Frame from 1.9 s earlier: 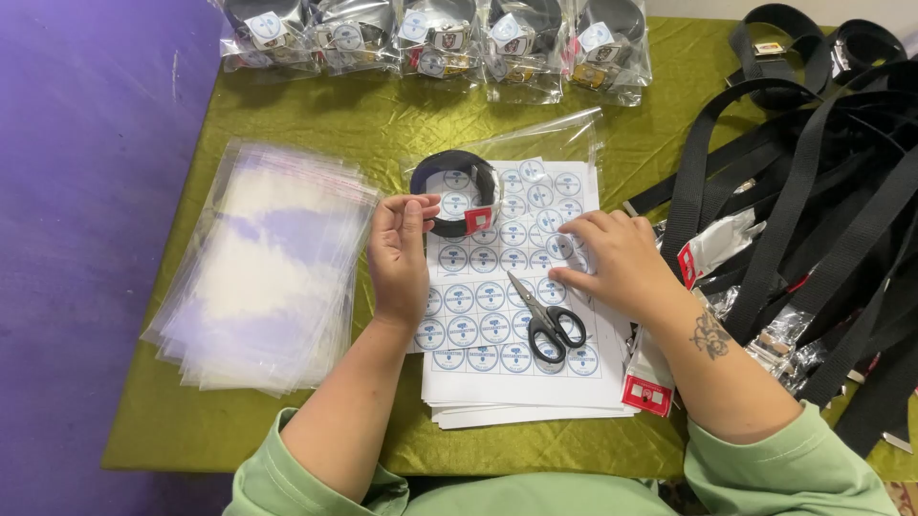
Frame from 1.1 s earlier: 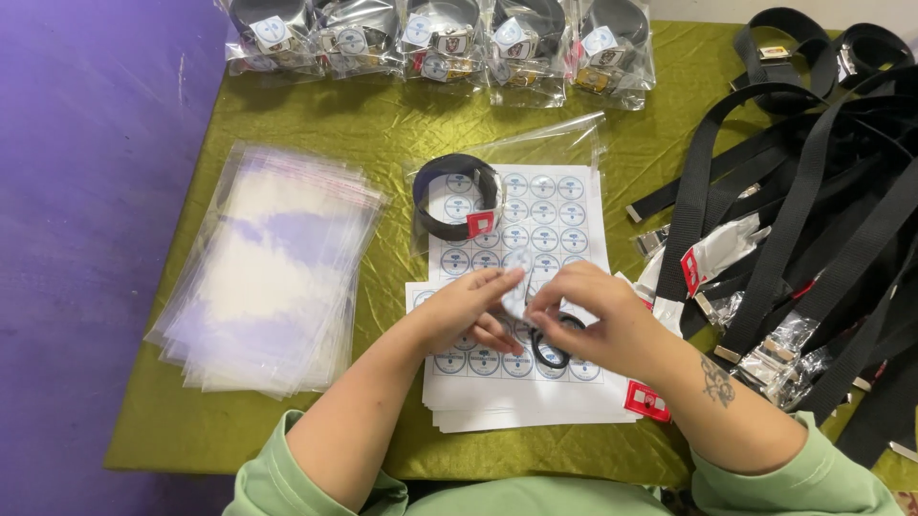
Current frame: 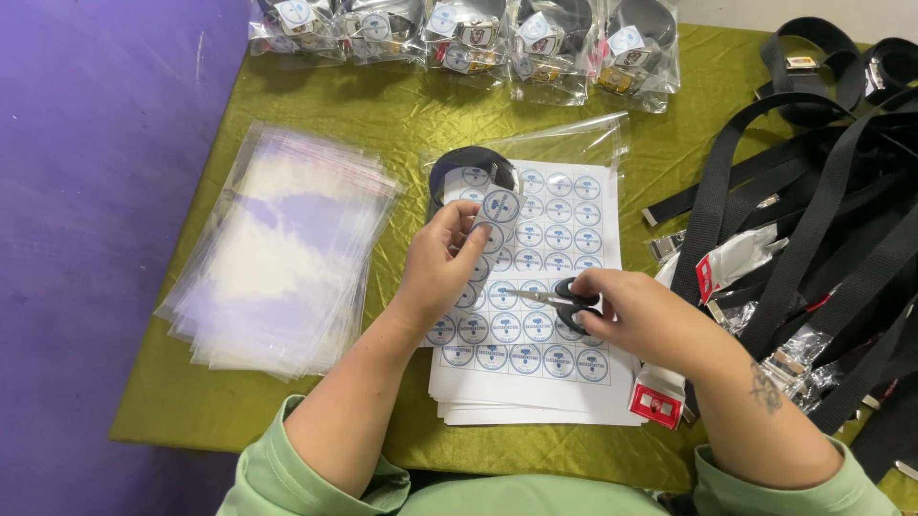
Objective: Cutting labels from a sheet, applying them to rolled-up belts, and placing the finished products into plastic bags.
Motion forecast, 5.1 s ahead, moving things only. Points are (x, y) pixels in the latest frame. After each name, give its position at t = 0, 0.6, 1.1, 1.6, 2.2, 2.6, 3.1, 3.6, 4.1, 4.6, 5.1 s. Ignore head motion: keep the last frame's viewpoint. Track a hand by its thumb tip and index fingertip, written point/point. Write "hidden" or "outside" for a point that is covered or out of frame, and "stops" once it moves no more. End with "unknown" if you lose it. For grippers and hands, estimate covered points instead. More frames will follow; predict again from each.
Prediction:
black-handled scissors: (556, 300) (667, 215) (648, 231) (553, 295) (545, 307) stops
strip of round blue labels: (488, 241) (541, 245) (516, 255) (450, 230) (479, 255) (483, 259) (489, 263) stops
left hand: (481, 232)/(485, 217) (511, 258)/(523, 223) (550, 275)/(546, 261) (480, 226)/(494, 231) (517, 236)/(508, 231) (524, 236)/(511, 238) (526, 241)/(512, 238) (526, 245)/(513, 237) (525, 249)/(510, 237) (525, 254)/(510, 239) (525, 257)/(507, 238)
right hand: (590, 321)/(580, 297) (608, 236)/(628, 224) (593, 247)/(614, 234) (528, 328)/(534, 305) (531, 338)/(515, 307) (531, 337)/(516, 308) (531, 335)/(517, 305) (534, 337)/(520, 306) (532, 338)/(518, 310) (530, 334)/(521, 314) (526, 326)/(525, 315)

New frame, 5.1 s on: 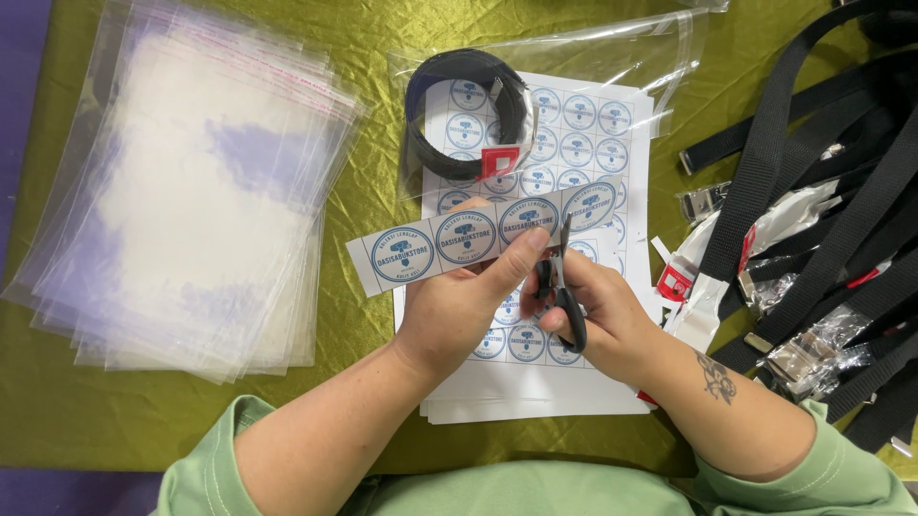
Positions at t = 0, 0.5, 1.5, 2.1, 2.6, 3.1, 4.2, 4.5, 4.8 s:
black-handled scissors: (561, 282) (558, 280) (560, 278) (569, 280) (569, 279) (570, 279) (572, 277) (570, 278) (591, 258)
strip of round blue labels: (491, 234) (489, 233) (490, 234) (496, 239) (496, 238) (497, 238) (496, 237) (482, 227) (435, 207)
single round blue label: hidden hidden hidden hidden hidden hidden (594, 218) (580, 206) (532, 174)
left hand: (546, 231)/(513, 191) (542, 231)/(513, 190) (545, 233)/(514, 191) (558, 227)/(526, 189) (557, 231)/(526, 198) (558, 227)/(524, 195) (555, 227)/(523, 195) (547, 210)/(521, 199) (490, 194)/(490, 189)
right hand: (539, 318)/(530, 291) (533, 310)/(530, 290) (531, 305)/(533, 294) (535, 306)/(535, 291) (537, 304)/(536, 289) (537, 301)/(536, 289) (534, 296)/(537, 292) (532, 299)/(534, 296) (549, 269)/(561, 256)

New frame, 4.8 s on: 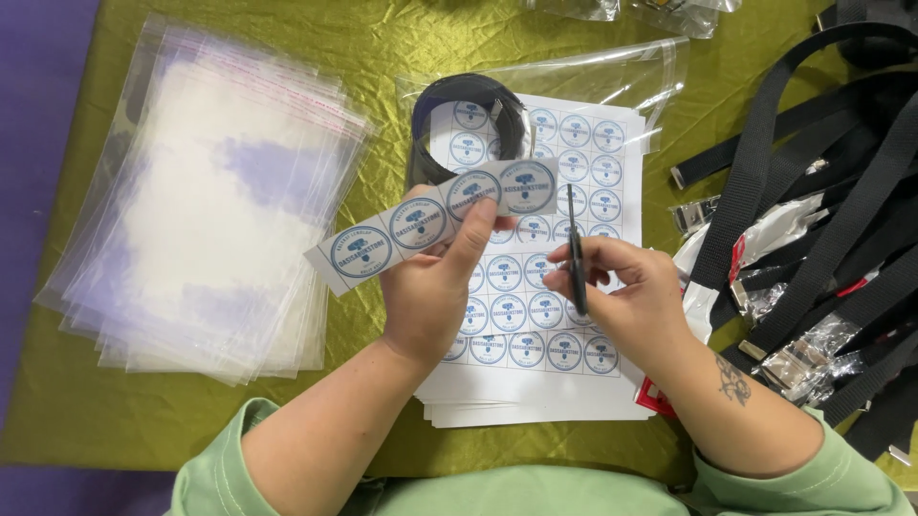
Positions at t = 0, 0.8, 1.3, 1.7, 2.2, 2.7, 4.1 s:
black-handled scissors: (575, 255) (543, 280) (552, 271) stops
strip of round blue labels: (439, 216) (467, 220) (512, 237) (491, 321) stops
single round blue label: (528, 186) (549, 203) (596, 236) (566, 276) (560, 244) (711, 163) (610, 172)
left hand: (489, 205)/(489, 201) (508, 221)/(507, 202) (567, 246)/(534, 261) (538, 260)/(525, 226) (553, 262)/(540, 256) (495, 210)/(489, 191) (469, 206)/(442, 137)
right hand: (546, 277)/(558, 264) (562, 295)/(566, 281) (580, 241)/(580, 243) (560, 287)/(561, 285) (582, 239)/(562, 241) (744, 156)/(738, 157) (624, 182)/(620, 161)

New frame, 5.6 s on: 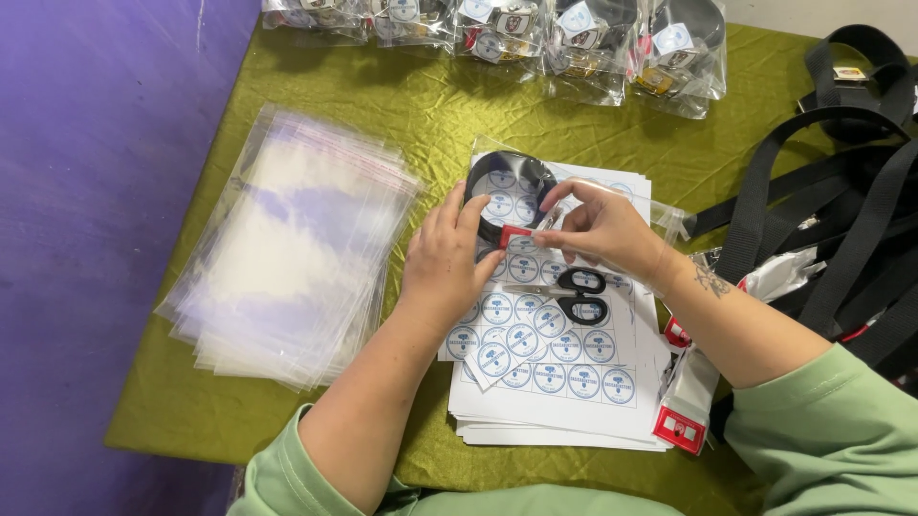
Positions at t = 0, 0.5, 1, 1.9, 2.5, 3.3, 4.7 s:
rolled black belt in a clear plastic bag: (511, 198) (511, 201) (514, 201) (514, 206) (521, 226) (540, 223) (558, 260)
left hand: (500, 254)/(483, 198) (498, 260)/(484, 201) (496, 263)/(486, 202) (508, 259)/(484, 209) (514, 238)/(492, 212) (515, 235)/(491, 205) (499, 215)/(496, 207)
right hand: (538, 242)/(539, 215) (527, 249)/(523, 236) (536, 250)/(528, 226) (636, 346)/(614, 341) (592, 236)/(585, 244) (620, 213)/(620, 218) (622, 225)/(621, 220)

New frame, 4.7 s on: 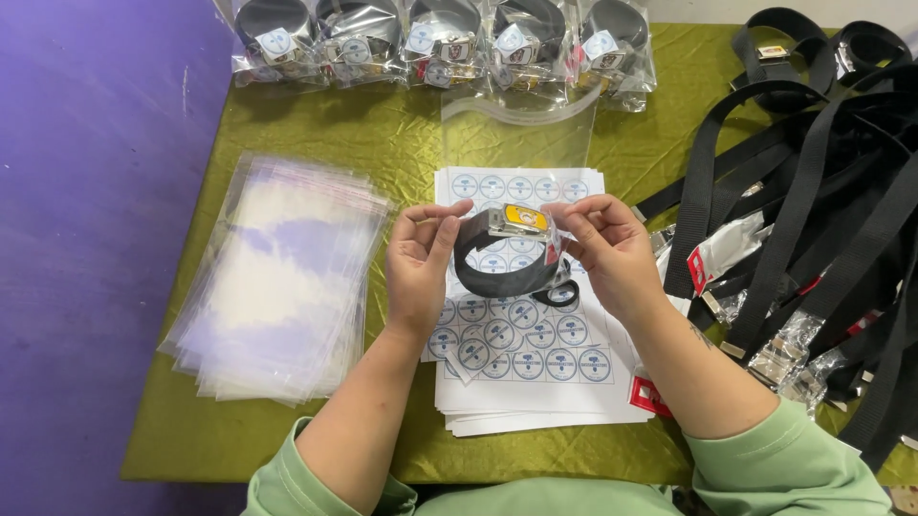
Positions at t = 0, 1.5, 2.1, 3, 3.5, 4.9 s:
rolled black belt in a clear plastic bag: (508, 251) (503, 249) (502, 249) (500, 247) (520, 228) (503, 265)
left hand: (452, 219)/(450, 213) (443, 219)/(443, 222) (436, 216)/(429, 219) (432, 212)/(437, 215) (379, 202)/(474, 199) (470, 223)/(487, 238)
right hand: (567, 214)/(566, 209) (581, 216)/(588, 213) (581, 216)/(579, 198) (588, 219)/(582, 223) (609, 204)/(600, 213) (592, 206)/(562, 208)

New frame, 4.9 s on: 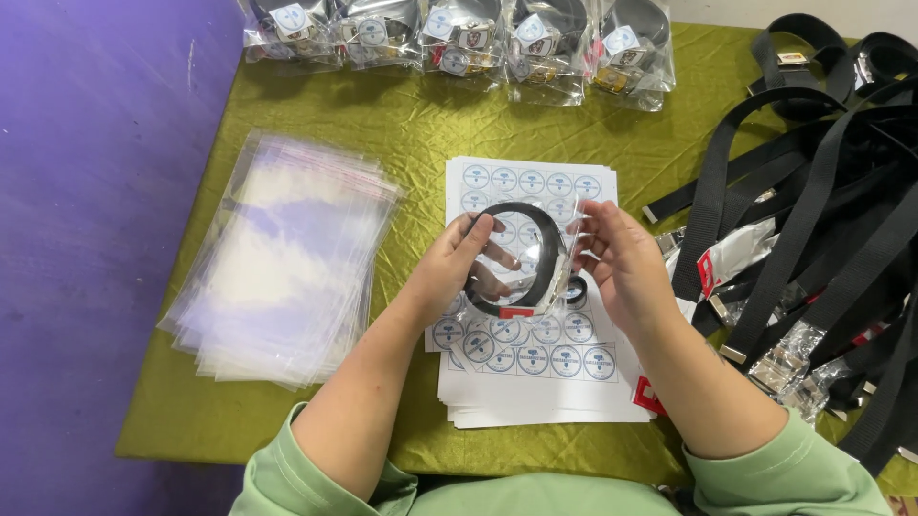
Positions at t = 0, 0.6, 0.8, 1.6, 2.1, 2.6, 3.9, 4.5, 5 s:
rolled black belt in a clear plastic bag: (515, 259) (475, 221) (456, 207) (478, 217) (479, 218) (508, 257) (599, 149) (770, 5) (732, 27)
single round blue label: hidden hidden hidden hidden (514, 251) hidden hidden (768, 45) (745, 61)
left hand: (485, 215)/(500, 232) (430, 185)/(462, 203) (404, 182)/(442, 194) (425, 195)/(458, 208) (423, 190)/(461, 209) (481, 209)/(499, 220) (480, 210)/(479, 196) (470, 208)/(462, 191) (475, 214)/(469, 199)
right hand: (609, 204)/(577, 205) (564, 243)/(565, 231) (537, 269)/(558, 241) (559, 249)/(562, 233) (558, 250)/(566, 243) (549, 252)/(543, 226) (637, 163)/(643, 165) (808, 1)/(803, 18) (768, 17)/(763, 24)

